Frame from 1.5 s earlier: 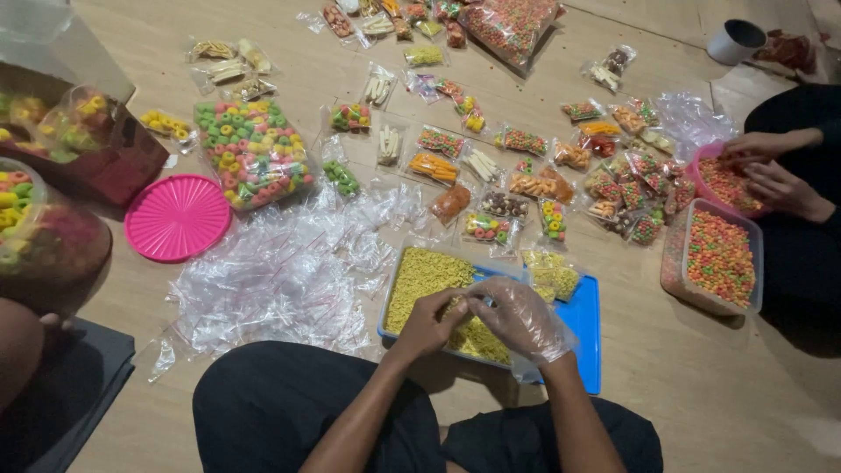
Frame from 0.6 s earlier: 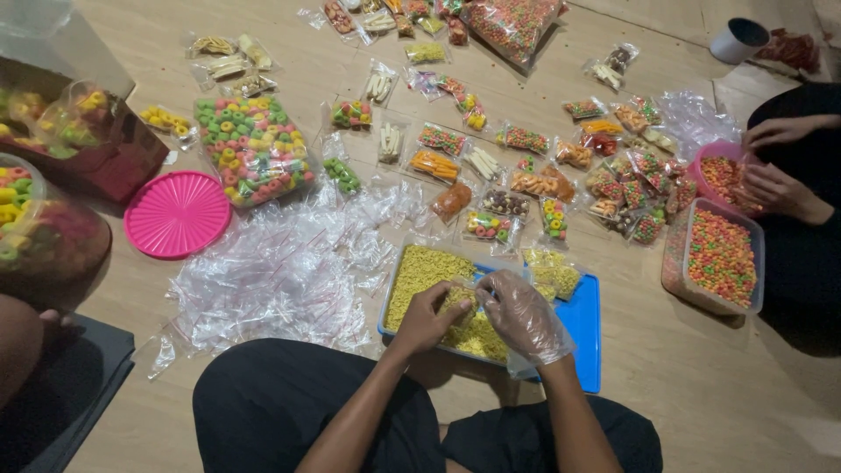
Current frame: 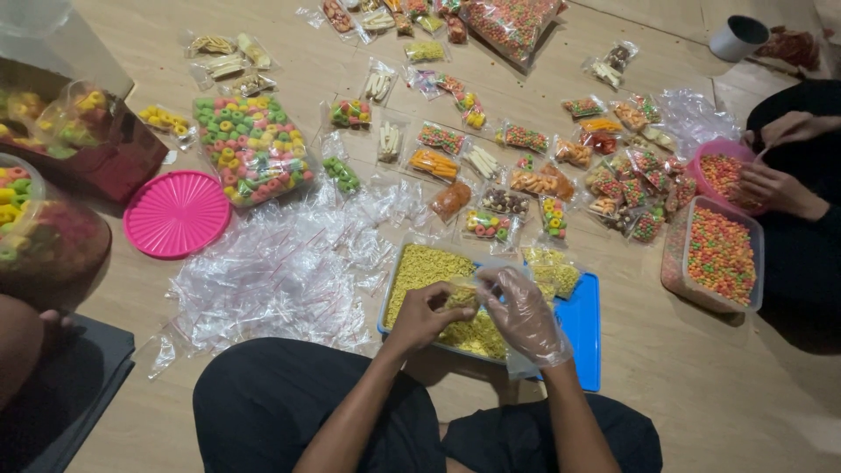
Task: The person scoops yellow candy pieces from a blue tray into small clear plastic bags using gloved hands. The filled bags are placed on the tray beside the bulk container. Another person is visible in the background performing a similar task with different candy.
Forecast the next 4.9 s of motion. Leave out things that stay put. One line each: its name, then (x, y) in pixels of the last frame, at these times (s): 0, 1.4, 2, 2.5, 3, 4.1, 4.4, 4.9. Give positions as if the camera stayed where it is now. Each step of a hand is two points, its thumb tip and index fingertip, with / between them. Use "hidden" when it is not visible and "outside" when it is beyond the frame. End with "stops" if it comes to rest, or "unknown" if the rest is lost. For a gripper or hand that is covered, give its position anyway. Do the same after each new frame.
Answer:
small clear bag of yellow candy: (463, 296) (466, 306) (577, 283) (562, 280) (549, 287) stops
small clear bag of yellow candy: hidden hidden hidden hidden hidden (356, 252) (369, 262) (411, 296)
left hand: (479, 315)/(457, 309) (464, 291)/(473, 284) (471, 302)/(468, 285) (466, 295)/(463, 283) (422, 268)/(420, 278) (363, 255)/(352, 238) (377, 265)/(377, 256) (416, 303)/(407, 298)
right hand: (481, 291)/(477, 278) (473, 299)/(471, 294) (597, 281)/(594, 279) (578, 290)/(587, 271) (521, 300)/(532, 275) (467, 307)/(466, 291) (465, 308)/(462, 295) (469, 313)/(465, 297)

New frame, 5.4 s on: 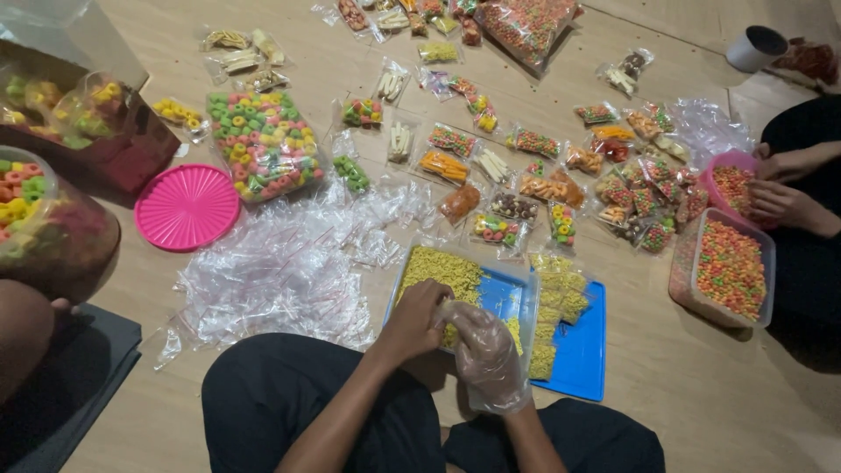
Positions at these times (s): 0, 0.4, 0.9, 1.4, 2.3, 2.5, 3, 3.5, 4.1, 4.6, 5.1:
small clear bag of yellow candy: (444, 313) (444, 323) (454, 335) (458, 330) (437, 291) (441, 292) (444, 297) (446, 298) (449, 300) (456, 302) (458, 303)
left hand: (440, 323)/(450, 303) (443, 326)/(451, 305) (464, 336)/(463, 323) (458, 341)/(465, 318) (446, 306)/(446, 269) (450, 310)/(453, 272) (452, 316)/(453, 274) (453, 321)/(457, 279) (456, 317)/(459, 281) (459, 319)/(463, 283) (458, 321)/(463, 286)
right hand: (468, 329)/(451, 308) (462, 340)/(457, 340) (444, 354)/(443, 356) (464, 352)/(455, 339) (499, 304)/(489, 286) (489, 293)/(485, 276) (480, 298)/(476, 276) (478, 300)/(475, 282) (478, 319)/(477, 308) (481, 310)/(479, 297) (460, 307)/(464, 292)

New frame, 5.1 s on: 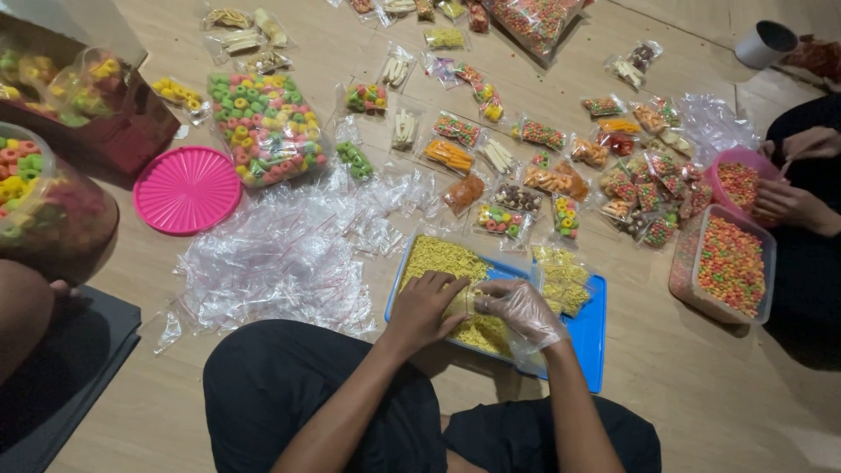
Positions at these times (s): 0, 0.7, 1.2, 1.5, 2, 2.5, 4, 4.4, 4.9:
small clear bag of yellow candy: (463, 300) (464, 298) (462, 299) (464, 310) (448, 287) (450, 287) (454, 290) stops
left hand: (462, 318)/(469, 282) (473, 313)/(471, 277) (472, 316)/(472, 277) (471, 318)/(476, 287) (466, 292)/(460, 263) (468, 298)/(460, 262) (472, 309)/(464, 261) (471, 310)/(461, 262) (470, 313)/(465, 269)
right hand: (465, 303)/(469, 288) (472, 295)/(472, 280) (485, 311)/(455, 295) (481, 329)/(459, 310) (518, 281)/(502, 271) (478, 291)/(471, 273) (480, 304)/(485, 301) (476, 295)/(485, 280) (487, 317)/(481, 304)

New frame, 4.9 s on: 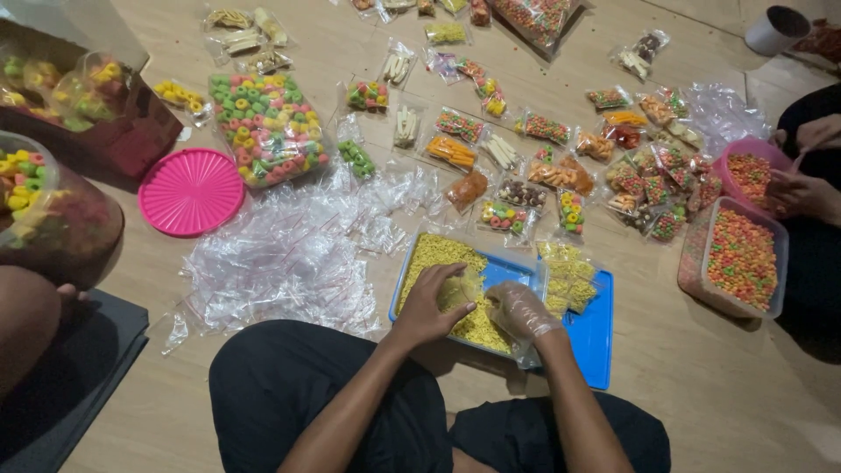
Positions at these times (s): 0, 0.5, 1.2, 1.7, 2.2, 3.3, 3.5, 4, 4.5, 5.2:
small clear bag of yellow candy: (460, 290) (460, 292) (464, 298) (466, 298) (464, 300) (440, 275) (442, 276) (448, 281) (461, 290) (467, 300)
left hand: (473, 310)/(467, 266) (474, 312)/(469, 269) (470, 313)/(474, 276) (473, 316)/(476, 279) (479, 316)/(478, 278) (449, 274)/(448, 249) (450, 274)/(450, 250) (459, 282)/(457, 256) (473, 307)/(469, 271) (480, 317)/(480, 280)
right hand: (490, 313)/(485, 300) (499, 312)/(493, 301) (482, 297)/(478, 283) (480, 300)/(475, 284) (482, 298)/(473, 287) (506, 322)/(509, 318) (502, 324)/(508, 320) (507, 325)/(504, 320) (491, 319)/(490, 307) (485, 298)/(484, 287)

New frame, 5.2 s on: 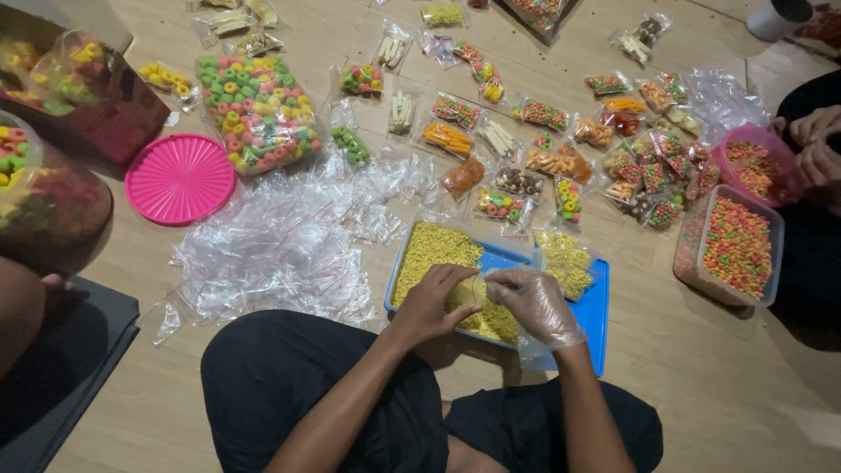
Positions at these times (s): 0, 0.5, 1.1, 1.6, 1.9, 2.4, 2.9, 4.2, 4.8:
left hand: (479, 309)/(479, 271) (477, 304)/(478, 269) (475, 294)/(474, 265) (474, 292)/(474, 264) (473, 294)/(475, 266) (474, 307)/(478, 272) (476, 309)/(480, 276) (475, 298)/(476, 271) (474, 302)/(476, 275)
right hand: (485, 289)/(484, 279) (511, 283)/(494, 272) (493, 319)/(491, 313) (490, 319)/(486, 310) (496, 316)/(489, 304) (489, 299)/(486, 285) (494, 294)/(479, 282) (487, 318)/(485, 308) (490, 313)/(487, 306)

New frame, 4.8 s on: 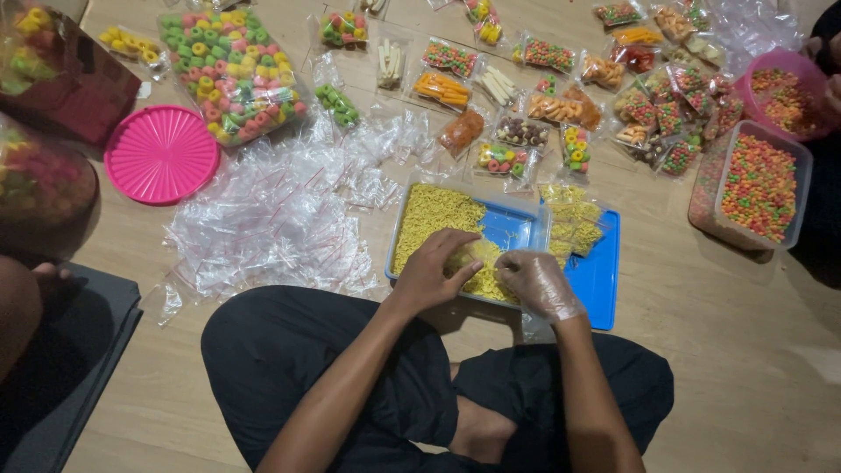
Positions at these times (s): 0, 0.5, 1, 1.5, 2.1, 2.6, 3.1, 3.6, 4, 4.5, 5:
small clear bag of yellow candy: (470, 256) (472, 263) (474, 262) (457, 246) (453, 244) (456, 246) (459, 254) (462, 264) (466, 264) stops
left hand: (480, 267)/(480, 239) (482, 280)/(485, 247) (482, 277)/(488, 247) (466, 247)/(470, 224) (446, 228)/(461, 217) (459, 247)/(465, 218) (473, 263)/(476, 234) (477, 268)/(472, 249) (474, 280)/(473, 248) (472, 284)/(474, 255) (477, 282)/(478, 258)
right hand: (497, 277)/(494, 268) (494, 266)/(489, 255) (495, 262)/(487, 251) (502, 256)/(495, 247) (481, 280)/(490, 257) (489, 282)/(489, 271) (495, 290)/(493, 275) (498, 289)/(489, 280) (490, 274)/(487, 262) (480, 266)/(473, 253) (480, 259)/(473, 246)

